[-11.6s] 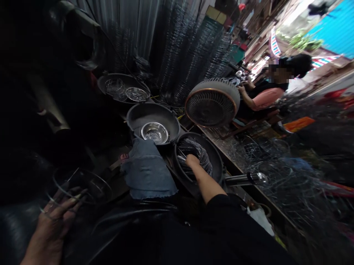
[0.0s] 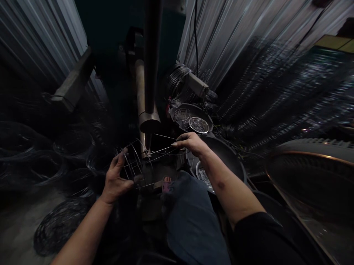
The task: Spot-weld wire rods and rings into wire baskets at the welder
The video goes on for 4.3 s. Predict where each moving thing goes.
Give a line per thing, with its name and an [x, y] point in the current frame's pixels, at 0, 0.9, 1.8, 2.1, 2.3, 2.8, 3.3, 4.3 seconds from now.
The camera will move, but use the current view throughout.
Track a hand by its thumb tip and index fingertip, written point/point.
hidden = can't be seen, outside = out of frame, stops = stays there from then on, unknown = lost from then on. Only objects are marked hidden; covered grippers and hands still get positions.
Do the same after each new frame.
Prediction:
left hand: [141, 175]/[125, 149] [141, 171]/[126, 145] [142, 171]/[128, 146] [141, 172]/[125, 146] [139, 172]/[122, 147] [140, 169]/[123, 144] [140, 169]/[123, 144] [142, 165]/[125, 141]
right hand: [171, 145]/[176, 144] [171, 142]/[176, 141] [171, 141]/[175, 141] [183, 135]/[184, 134] [193, 140]/[194, 140] [169, 147]/[172, 147] [166, 147]/[170, 147] [167, 142]/[170, 143]

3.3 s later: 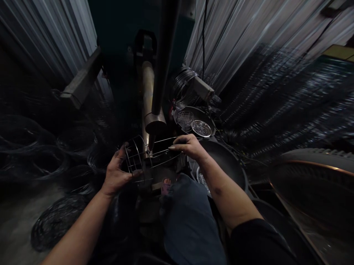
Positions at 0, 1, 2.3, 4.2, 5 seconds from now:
round wire basket frame: [139, 160] [139, 159] hidden [140, 193] [146, 177]
U-shaped wire rod: [165, 146] [164, 145] [166, 146] [168, 165] [171, 155]
right hand: [169, 148]/[173, 148] [170, 144]/[173, 144] [174, 142]/[177, 142] [158, 169]/[159, 169] [164, 148]/[166, 154]

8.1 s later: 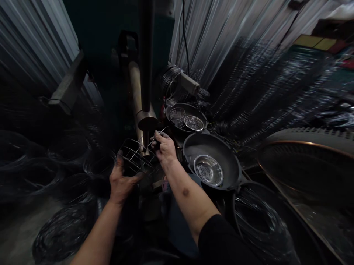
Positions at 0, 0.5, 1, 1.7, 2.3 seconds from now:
round wire basket frame: [138, 158] [138, 157] [136, 173] [146, 228] [143, 260]
left hand: [144, 170]/[122, 151] [146, 170]/[124, 151] [143, 185]/[119, 167] [139, 201]/[140, 193] [149, 216]/[150, 211]
right hand: [154, 129]/[157, 134] [153, 128]/[156, 133] [151, 143]/[154, 144] [152, 236]/[152, 228] [143, 257]/[141, 249]

